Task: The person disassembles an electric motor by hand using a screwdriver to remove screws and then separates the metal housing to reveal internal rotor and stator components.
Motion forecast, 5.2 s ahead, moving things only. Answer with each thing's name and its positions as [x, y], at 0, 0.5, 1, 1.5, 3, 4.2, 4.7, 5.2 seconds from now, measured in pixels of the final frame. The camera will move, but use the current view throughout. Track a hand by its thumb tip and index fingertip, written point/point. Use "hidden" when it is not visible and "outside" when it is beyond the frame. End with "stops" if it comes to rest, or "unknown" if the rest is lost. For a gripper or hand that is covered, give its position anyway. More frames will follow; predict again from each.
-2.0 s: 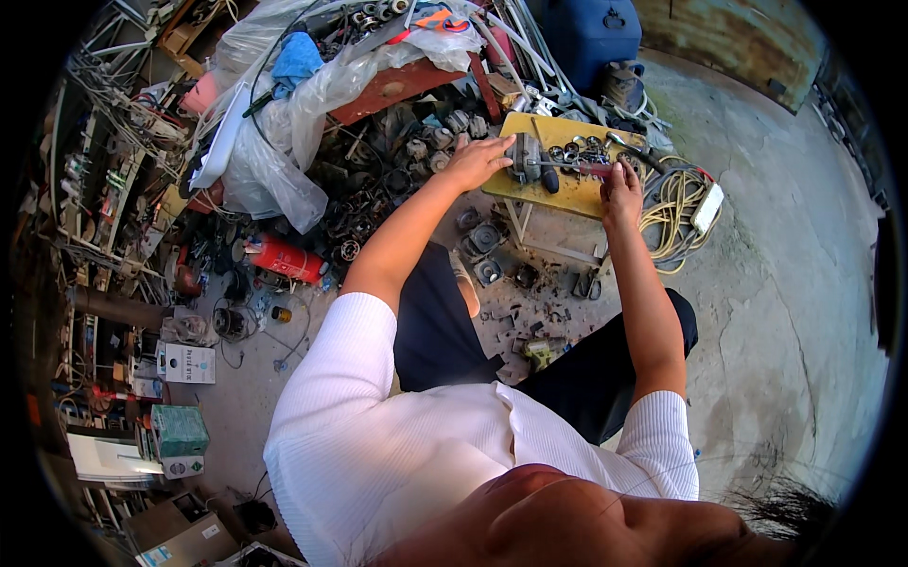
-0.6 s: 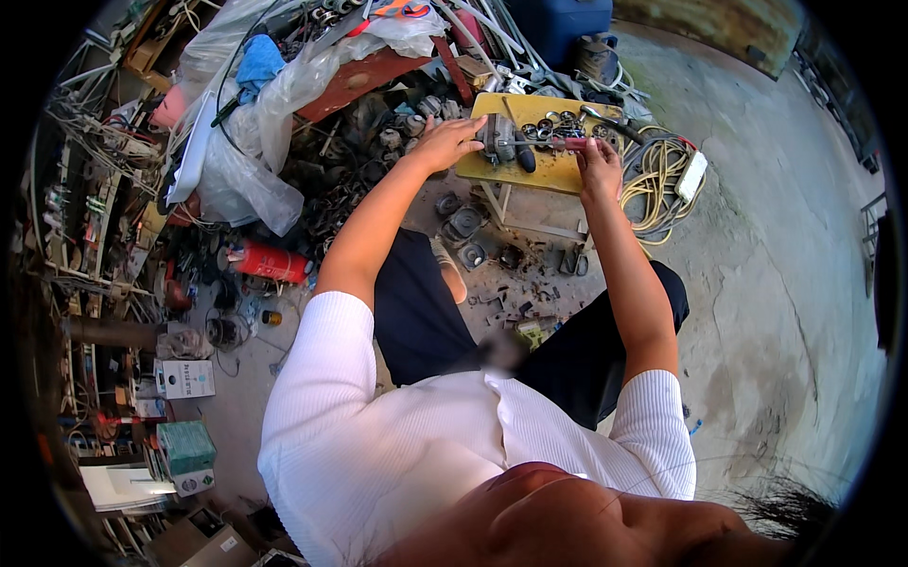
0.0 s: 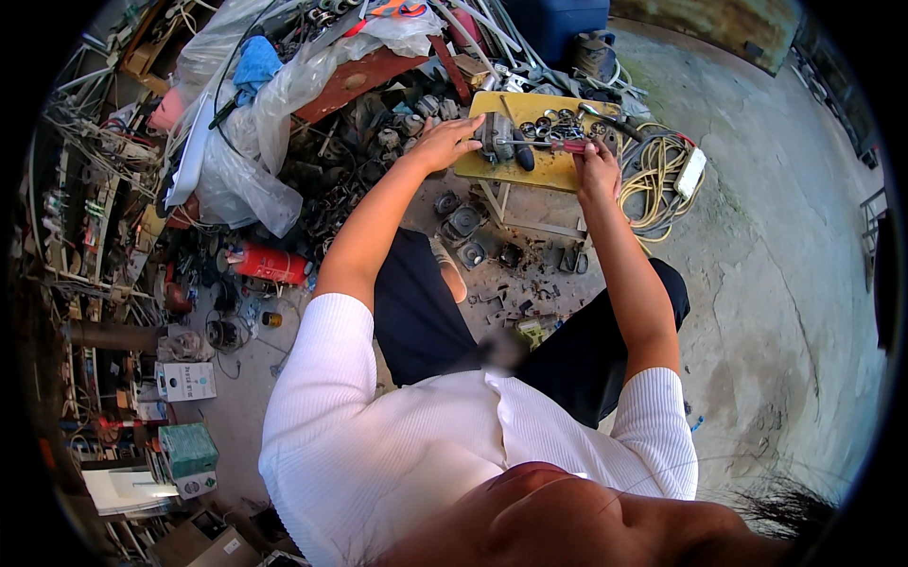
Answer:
left hand: [479, 145]/[483, 116] [482, 145]/[483, 116] [481, 157]/[479, 115] [479, 157]/[472, 147] stops
right hand: [589, 138]/[592, 133] [588, 139]/[590, 135] [589, 138]/[594, 137] [605, 148]/[603, 143] [589, 142]/[592, 149] stops

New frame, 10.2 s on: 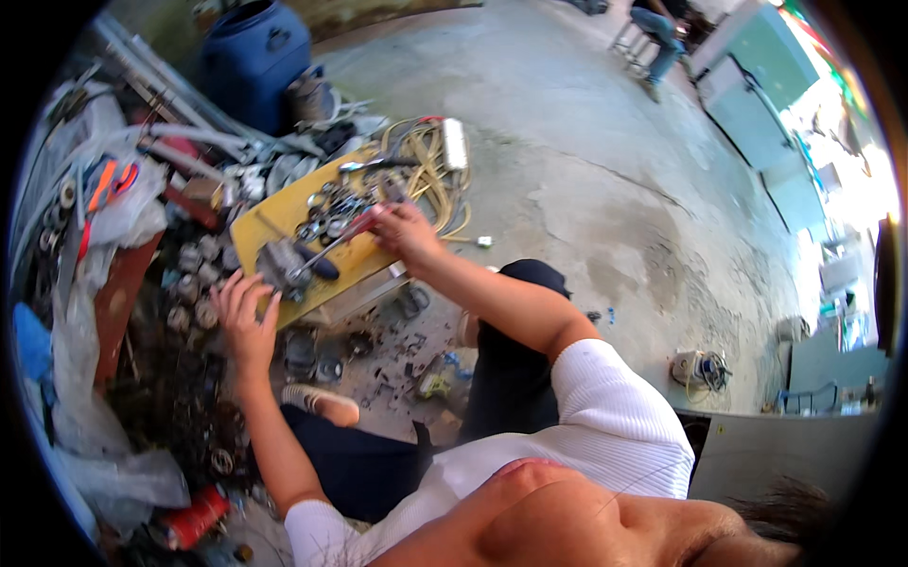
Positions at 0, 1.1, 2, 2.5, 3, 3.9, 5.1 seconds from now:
right hand: [376, 207]/[372, 213] [384, 206]/[381, 211] [374, 214]/[370, 219] [370, 214]/[366, 217] [363, 213]/[360, 215] stops

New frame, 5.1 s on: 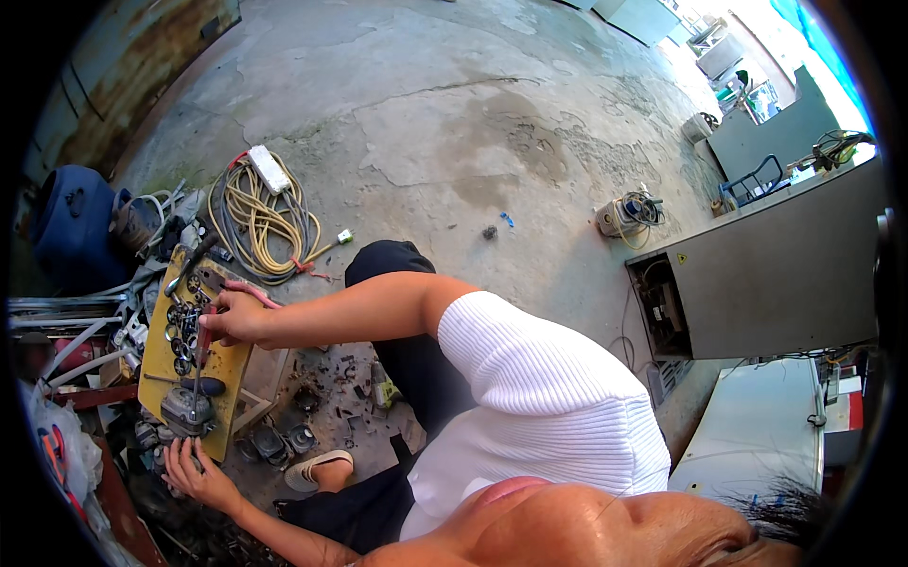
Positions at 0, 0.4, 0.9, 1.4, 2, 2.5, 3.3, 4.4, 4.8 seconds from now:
red-handled screwdriver: [200, 356] [202, 352] [203, 357] [195, 347] [244, 376] [244, 388] [232, 347] [176, 314] [189, 332]
left hand: [193, 443]/[185, 442] [192, 439]/[186, 438] [171, 387]/[162, 382] [180, 442]/[175, 445] [215, 427]/[193, 436] [215, 431]/[192, 432] [228, 433]/[200, 431] [218, 409]/[165, 405] [194, 411]/[169, 402]
right hand: [202, 319]/[206, 315] [204, 312]/[212, 323] [204, 312]/[208, 316] [195, 302]/[195, 303] [194, 387]/[198, 384] [186, 405]/[204, 396] [178, 348]/[193, 347] [178, 261]/[180, 294] [178, 281]/[191, 307]

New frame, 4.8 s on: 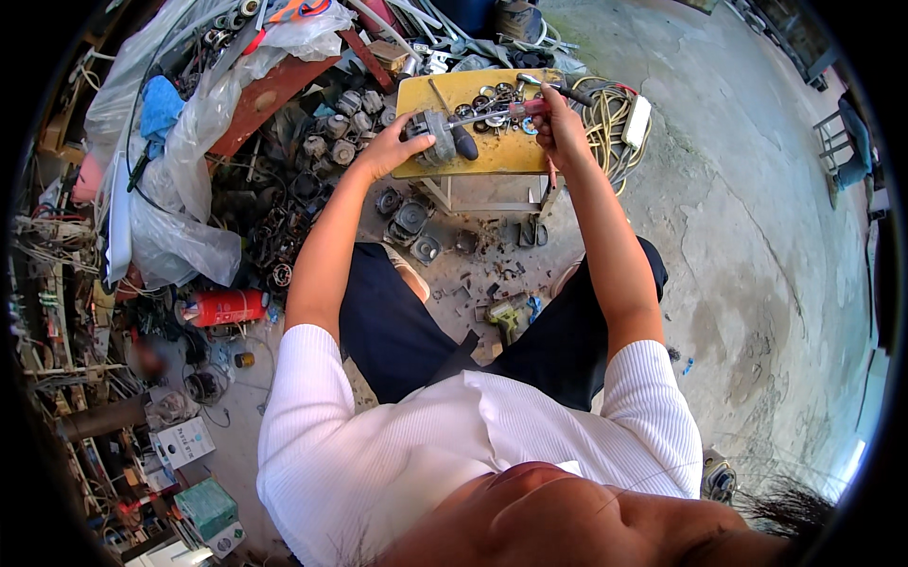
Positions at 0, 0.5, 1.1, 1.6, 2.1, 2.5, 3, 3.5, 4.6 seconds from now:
red-handled screwdriver: [506, 112] [498, 130] [502, 133] stops
left hand: [435, 139]/[420, 113] [420, 148]/[414, 114] [422, 155]/[414, 116] stops
right hand: [545, 87]/[529, 107] [534, 105]/[516, 127] [548, 111]/[532, 127] [553, 115]/[551, 128] [551, 116]/[545, 125] [549, 117]/[546, 121] [556, 121]/[553, 113] stops

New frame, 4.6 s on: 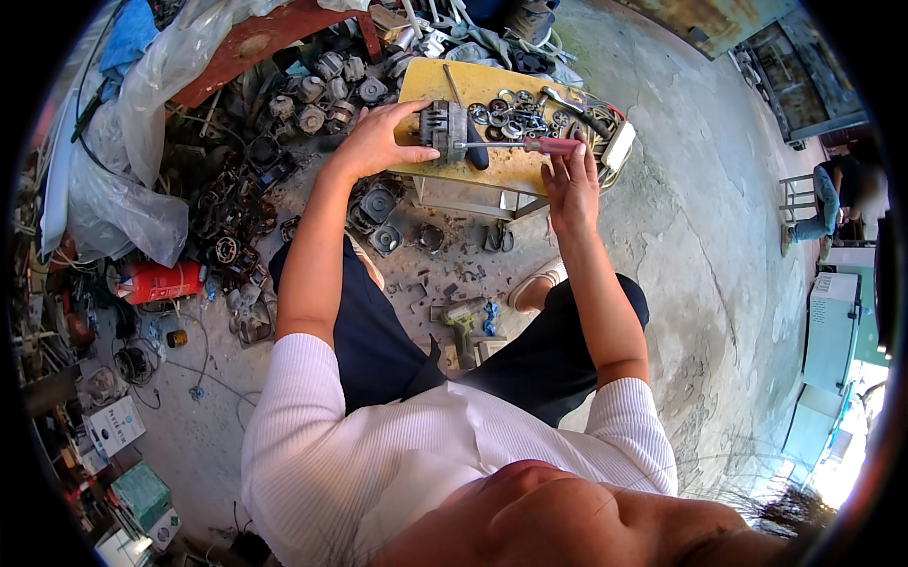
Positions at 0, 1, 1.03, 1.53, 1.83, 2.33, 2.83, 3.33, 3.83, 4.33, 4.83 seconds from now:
right hand: [579, 147]/[576, 135] [566, 147]/[562, 139] [563, 148]/[561, 138] [564, 146]/[556, 136] [567, 143]/[561, 132] [563, 144]/[559, 133] [562, 144]/[558, 133] [564, 147]/[561, 135] [577, 149]/[572, 138] stops

